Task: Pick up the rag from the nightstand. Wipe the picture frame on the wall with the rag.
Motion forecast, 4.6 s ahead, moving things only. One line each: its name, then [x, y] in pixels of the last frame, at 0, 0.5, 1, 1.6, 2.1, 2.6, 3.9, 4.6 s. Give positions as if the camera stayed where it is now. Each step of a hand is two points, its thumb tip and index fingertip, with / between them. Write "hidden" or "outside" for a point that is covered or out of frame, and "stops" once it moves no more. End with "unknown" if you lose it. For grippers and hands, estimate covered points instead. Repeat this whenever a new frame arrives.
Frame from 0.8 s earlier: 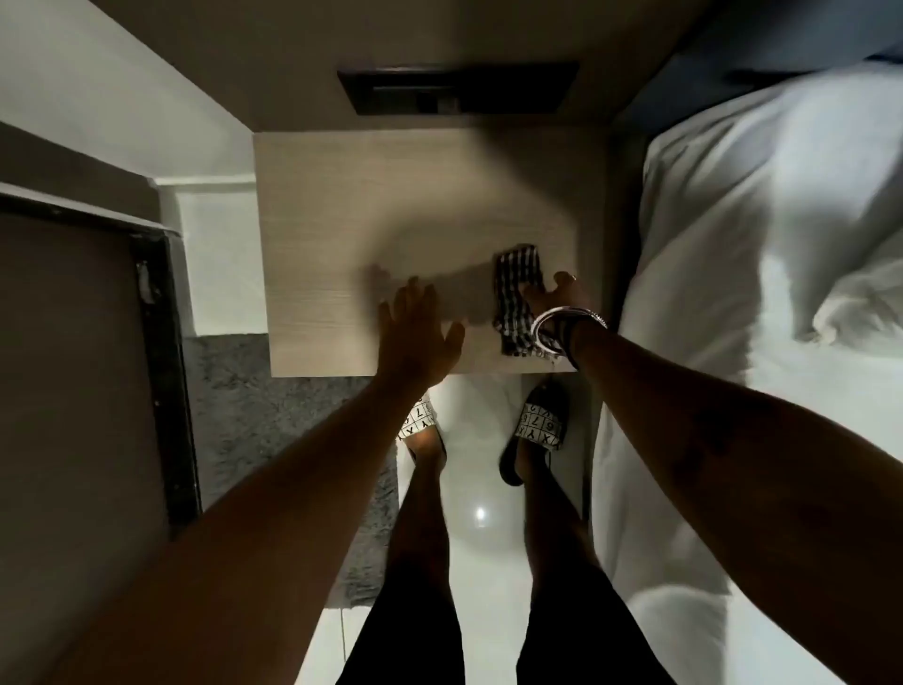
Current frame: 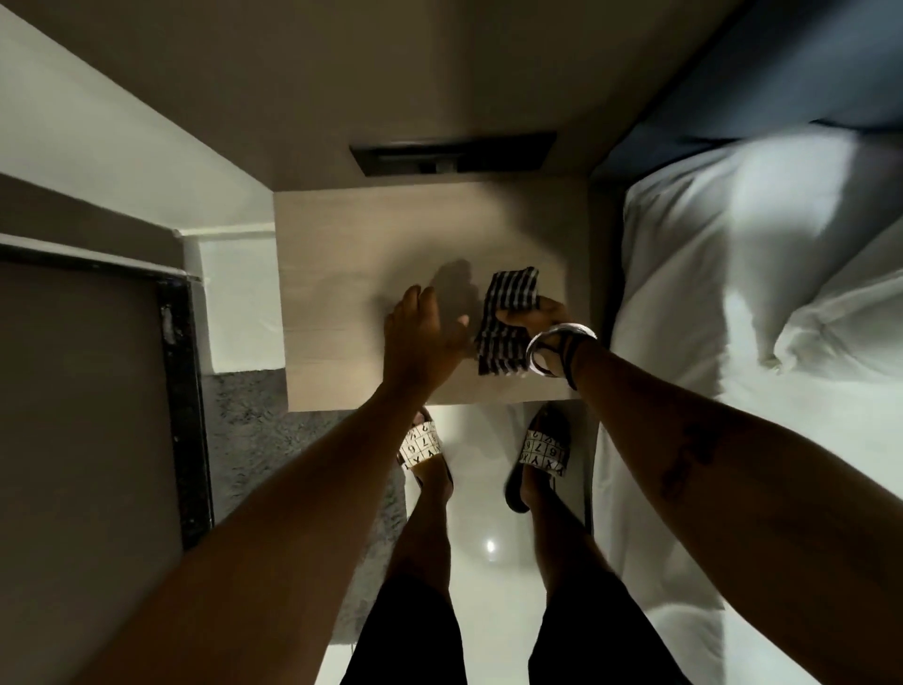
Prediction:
black and white checkered rag: [506, 321] [758, 83] hidden hidden hidden hidden hidden hidden
left hand: [465, 316]/[433, 293] [567, 42]/outside unknown
right hand: [493, 321]/[503, 312] outside unknown

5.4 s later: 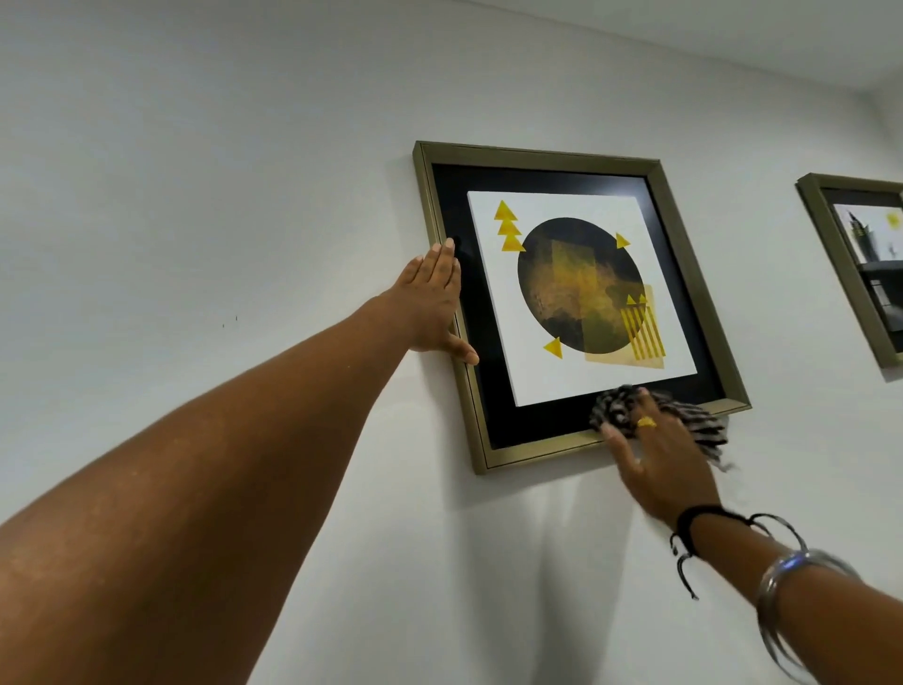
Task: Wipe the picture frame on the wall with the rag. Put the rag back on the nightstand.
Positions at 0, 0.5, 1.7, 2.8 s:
black and white checkered rag: [657, 419] [591, 431] hidden hidden
left hand: [478, 356]/[456, 253] [479, 358]/[455, 255] outside unknown
right hand: [605, 429]/[629, 409] [528, 439]/[553, 447] unknown

